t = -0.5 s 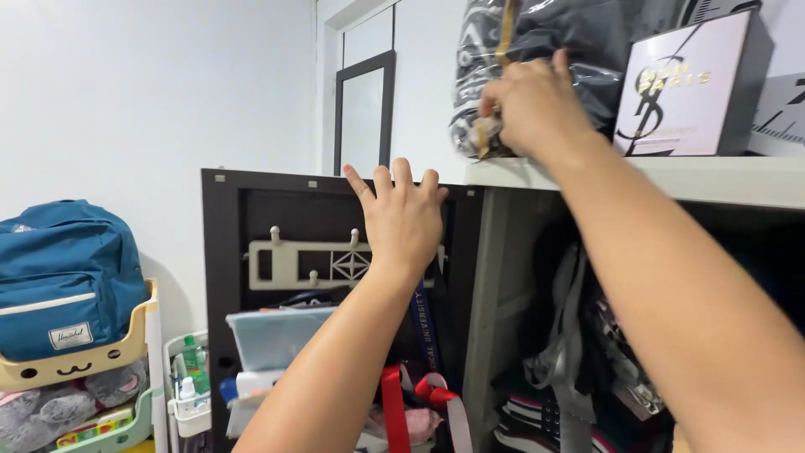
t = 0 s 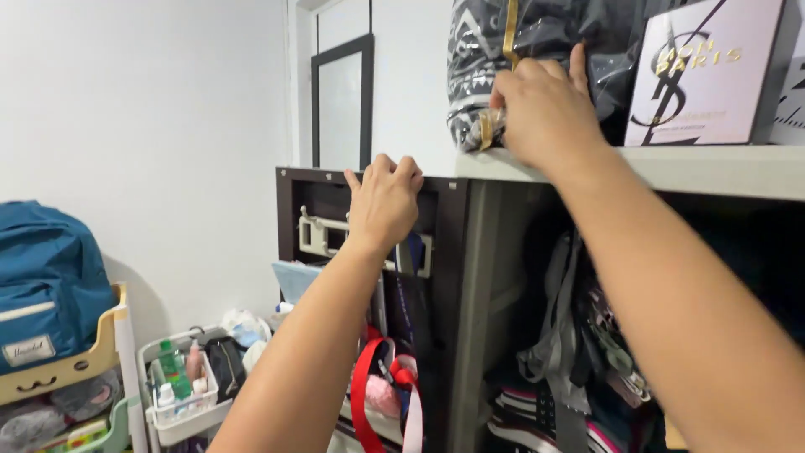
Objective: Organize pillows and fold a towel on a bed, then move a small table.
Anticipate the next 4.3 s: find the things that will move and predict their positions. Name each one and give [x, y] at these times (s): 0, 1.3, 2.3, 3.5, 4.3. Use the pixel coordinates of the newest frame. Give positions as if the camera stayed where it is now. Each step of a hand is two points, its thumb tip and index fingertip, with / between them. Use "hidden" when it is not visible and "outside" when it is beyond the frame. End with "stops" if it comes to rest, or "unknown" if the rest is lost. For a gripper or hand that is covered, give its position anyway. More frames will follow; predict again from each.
dark brown cabinet door with hooks and organizer: [371, 308] [332, 266] stops
bundle of black and gray bras: [557, 302] [557, 302] [485, 258] [484, 256] outside
left hand: [419, 182]/[413, 180] [487, 378]/[511, 352] [472, 216]/[472, 221] [456, 224]/[479, 241] [480, 415]/[507, 423]
right hand: [512, 131]/[494, 122] [512, 356]/[505, 309] [483, 238]/[540, 234] [483, 246]/[522, 243] outside

